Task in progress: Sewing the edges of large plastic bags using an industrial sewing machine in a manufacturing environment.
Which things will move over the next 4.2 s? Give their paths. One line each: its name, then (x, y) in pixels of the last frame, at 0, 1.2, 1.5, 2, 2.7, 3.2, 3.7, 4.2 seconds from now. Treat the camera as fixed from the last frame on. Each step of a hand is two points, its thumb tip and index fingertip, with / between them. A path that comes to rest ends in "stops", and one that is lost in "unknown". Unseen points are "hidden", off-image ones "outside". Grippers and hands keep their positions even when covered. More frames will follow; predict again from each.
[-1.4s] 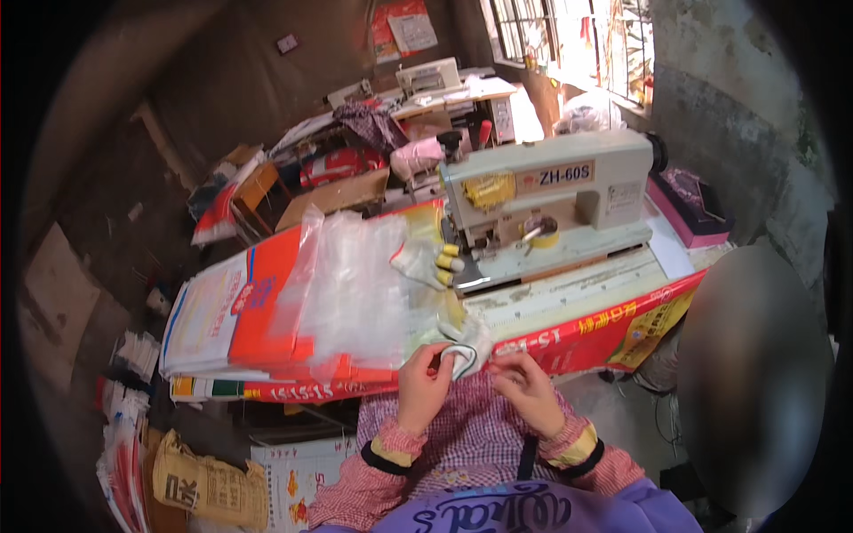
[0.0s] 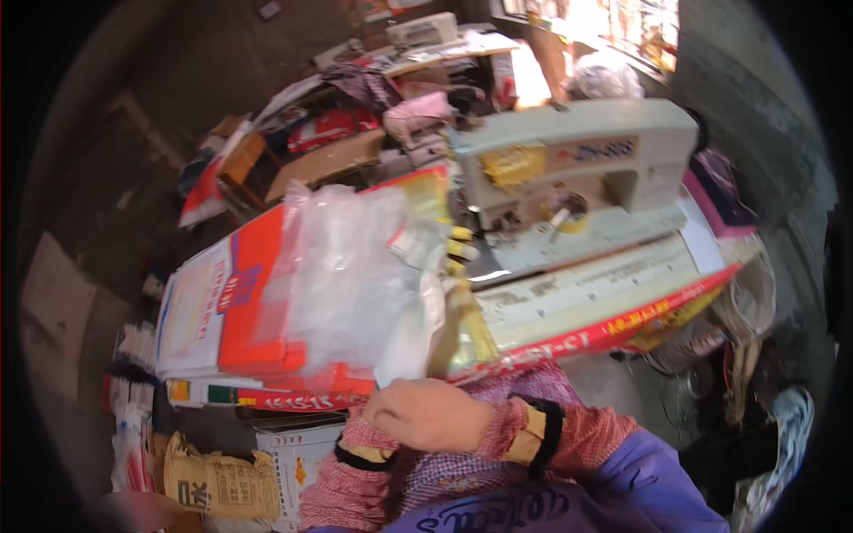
white work glove: (407, 346) (372, 330) (401, 297) (408, 280) (383, 399) (423, 425) (385, 394) (385, 380)
work glove with yellow fingertips and red cuff: (433, 247) (433, 247) (433, 247) (437, 250) (436, 350) (431, 366) (380, 359) (360, 350)
left hand: (407, 307)/(416, 290) (346, 277)/(375, 252) (418, 268)/(414, 260) (432, 257)/(422, 250) (416, 365)/(417, 352) (449, 400)/(440, 388) (400, 378)/(391, 369) (406, 375)/(403, 381)
right hand: (393, 424)/(390, 413) (391, 420)/(405, 414) (420, 388)/(434, 387) (513, 376)/(516, 381) (475, 354)/(471, 338) (442, 387)/(442, 373) (394, 421)/(371, 406) (343, 416)/(322, 381)

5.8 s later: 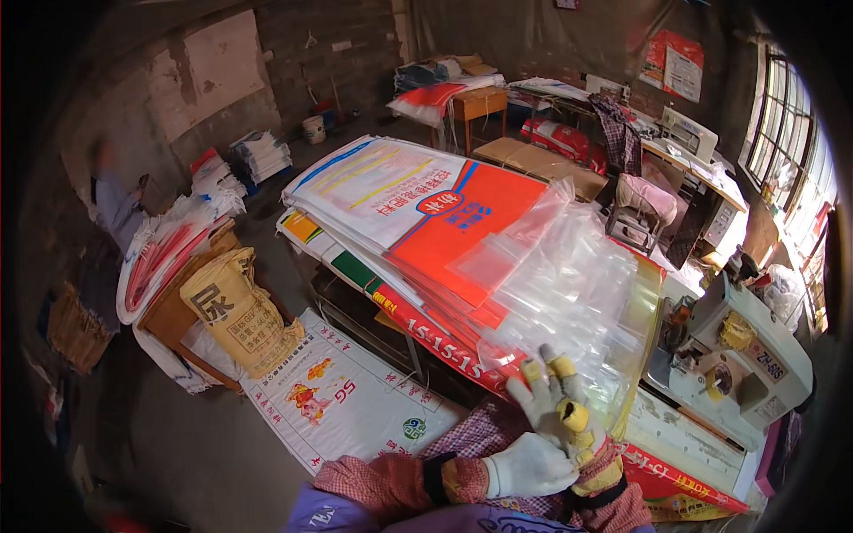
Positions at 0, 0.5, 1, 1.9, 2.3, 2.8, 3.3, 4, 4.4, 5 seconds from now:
orange and white bag with clear liner: (460, 227) (460, 227) (452, 223) (457, 268) (484, 274) (467, 257) (451, 254) (481, 277) stops
stack of orange and white lined bags: (453, 240) (453, 240) (444, 232) (480, 266) (534, 279) (517, 276) (541, 285) stops
white work glove: (530, 466) (516, 438) (402, 280) (367, 346) (477, 373) (422, 321) (443, 336) (492, 403) (505, 380) (506, 380)
work glove with yellow fingertips and red cuff: (560, 406) (537, 366) (527, 316) (514, 382) (624, 404) (560, 373) (578, 388) (569, 423) (627, 421) (597, 404)
left hand: (574, 476)/(555, 474) (555, 442)/(542, 442) (429, 307)/(437, 259) (385, 347)/(392, 330) (491, 380)/(514, 366) (445, 319)/(461, 301) (465, 335)/(469, 317) (516, 400)/(516, 399) (546, 393)/(540, 378) (541, 389)/(543, 385)
right hand: (572, 396)/(573, 341) (510, 373)/(531, 311) (493, 331)/(499, 293) (482, 399)/(480, 391) (590, 387)/(614, 361) (535, 364)/(559, 345) (550, 383)/(569, 354) (545, 427)/(548, 397) (614, 395)/(609, 390) (581, 361)/(563, 380)

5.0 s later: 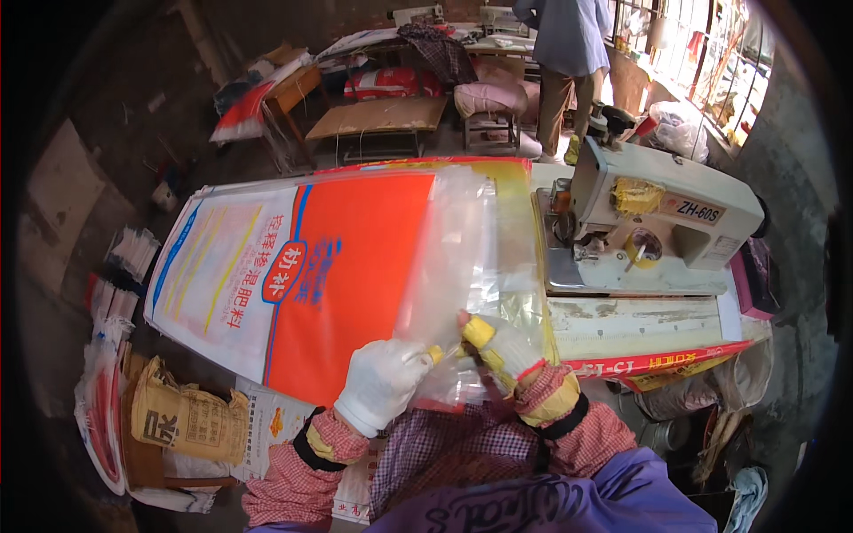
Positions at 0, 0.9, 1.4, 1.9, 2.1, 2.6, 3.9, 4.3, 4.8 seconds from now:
orange and white bag with clear liner: (327, 280) (289, 279) (273, 333) (318, 301) (325, 317) (315, 312) (432, 329) (432, 328) (462, 355)
white work glove: (384, 380) (287, 295) (221, 309) (337, 449) (307, 298) (345, 216) (470, 94) (461, 79) (493, 212)
work glove with yellow fingertips and red cuff: (503, 349) (461, 290) (455, 223) (448, 230) (400, 283) (376, 334) (572, 357) (540, 351) (568, 392)
left hand: (426, 369)/(426, 364) (320, 254)/(318, 253) (255, 269)/(247, 262) (390, 471)/(386, 469) (388, 315)/(380, 275) (373, 216)/(391, 200) (500, 97)/(498, 94) (489, 97)/(492, 71) (516, 205)/(514, 200)
right hand: (456, 317)/(453, 340) (417, 290)/(415, 258) (403, 235)/(402, 223) (413, 244)/(403, 236) (374, 252)/(362, 245) (341, 328)/(331, 304) (546, 346)/(561, 303) (513, 345)/(503, 338) (542, 371)/(538, 367)

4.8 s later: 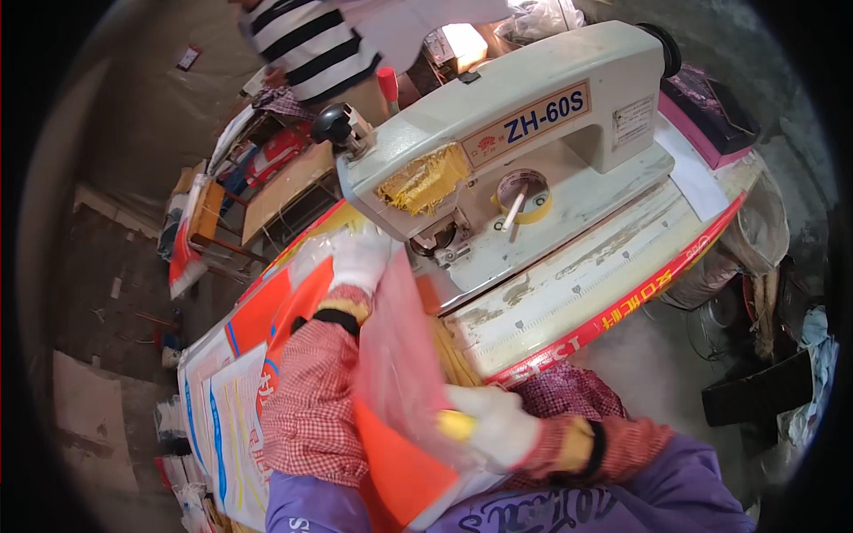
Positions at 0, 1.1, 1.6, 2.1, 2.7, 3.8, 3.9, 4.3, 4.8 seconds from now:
orange and white bag with clear liner: (373, 426) (380, 366) (398, 293) (363, 307) (373, 418) (389, 412) (389, 411) (384, 415) (378, 416)
white work glove: (360, 260) (346, 264) hidden hidden (342, 307) (377, 268) (376, 268) (373, 272) (375, 282)
work glove with yellow fingertips and red cuff: (486, 424) (537, 400) (637, 336) (680, 296) hidden (548, 383) (550, 383) (552, 393) (558, 417)
left hand: (376, 238)/(374, 233) (377, 257)/(376, 250) (376, 260)/(377, 248) (353, 279)/(353, 267) (376, 283)/(384, 278) (393, 256)/(404, 248) (392, 258)/(404, 250) (392, 261)/(397, 263) (410, 268)/(399, 276)
right hand: (438, 421)/(441, 412) (501, 380)/(510, 389) (623, 329)/(619, 313) (675, 284)/(673, 286) (686, 307)/(688, 303) (509, 377)/(509, 344) (510, 377)/(508, 347) (507, 382)/(505, 364) (527, 409)/(525, 381)

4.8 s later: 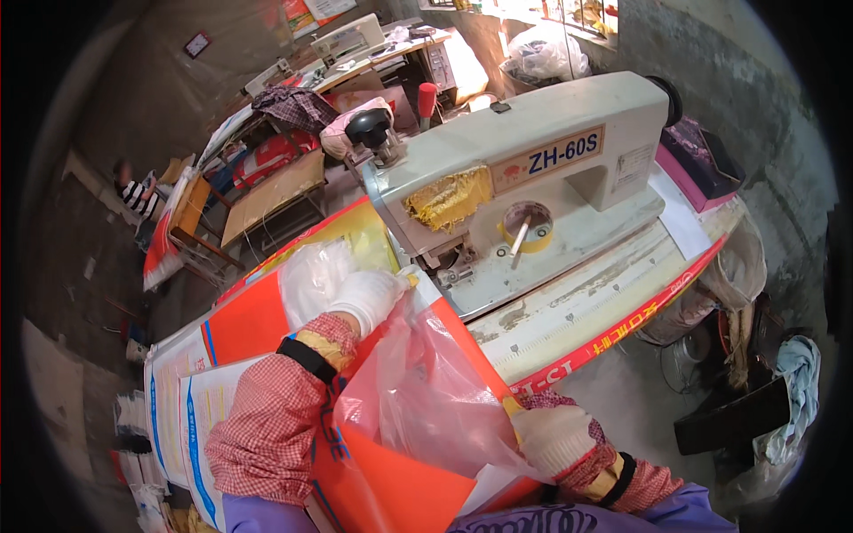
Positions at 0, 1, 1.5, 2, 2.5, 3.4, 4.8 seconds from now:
orange and white bag with clear liner: (367, 433) (359, 310) (334, 324) (307, 341) (304, 342) (326, 364) (337, 327)
white work glove: (371, 297) (496, 391) (401, 422) (421, 504) (401, 467) (460, 519) (457, 453)
work glove with yellow fingertips and red cuff: (549, 437) (453, 289) (444, 305) (454, 309) (455, 306) (442, 330) (449, 348)
left hand: (407, 286)/(394, 294) (520, 420)/(511, 403) (466, 429)/(445, 427) (445, 527)/(429, 511) (470, 496)/(447, 450) outside (476, 493)/(449, 474)
right hand: (519, 430)/(517, 403) (447, 327)/(438, 319) (430, 313)/(431, 311) (442, 315)/(439, 313) (442, 313)/(438, 311) (432, 338)/(427, 330) (431, 357)/(435, 354)

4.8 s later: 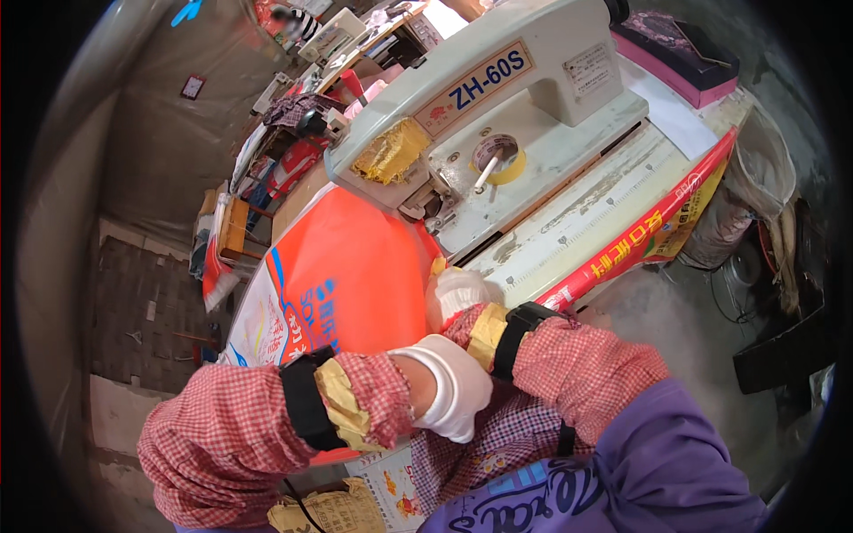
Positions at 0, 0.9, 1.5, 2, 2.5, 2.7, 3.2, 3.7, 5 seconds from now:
orange and white bag with clear liner: (340, 286) (326, 263) (318, 272) (325, 303) (336, 271) (348, 276) (321, 255) (287, 245) (253, 332)
white work glove: (446, 386) (284, 341) (314, 376) (453, 424) (429, 377) (289, 303) (428, 329) (367, 279) (225, 444)
work glove with yellow fingertips and red cuff: (460, 293) (430, 284) (430, 285) (428, 280) (438, 286) (463, 314) (454, 270) (448, 282) (466, 274)
left hand: (465, 427)/(443, 409) (295, 367)/(291, 357) (355, 404)/(347, 398) (469, 441)/(464, 437) (466, 408)/(455, 374) (354, 353)/(342, 339) (447, 340)/(446, 338) (389, 276)/(388, 275) (233, 419)/(227, 409)
right hand: (444, 303)/(448, 301) (426, 302)/(427, 298) (430, 302)/(426, 296) (418, 283)/(421, 285) (429, 296)/(434, 297) (449, 312)/(454, 313) (432, 272)/(431, 257) (418, 287)/(411, 250) (414, 270)/(417, 247)

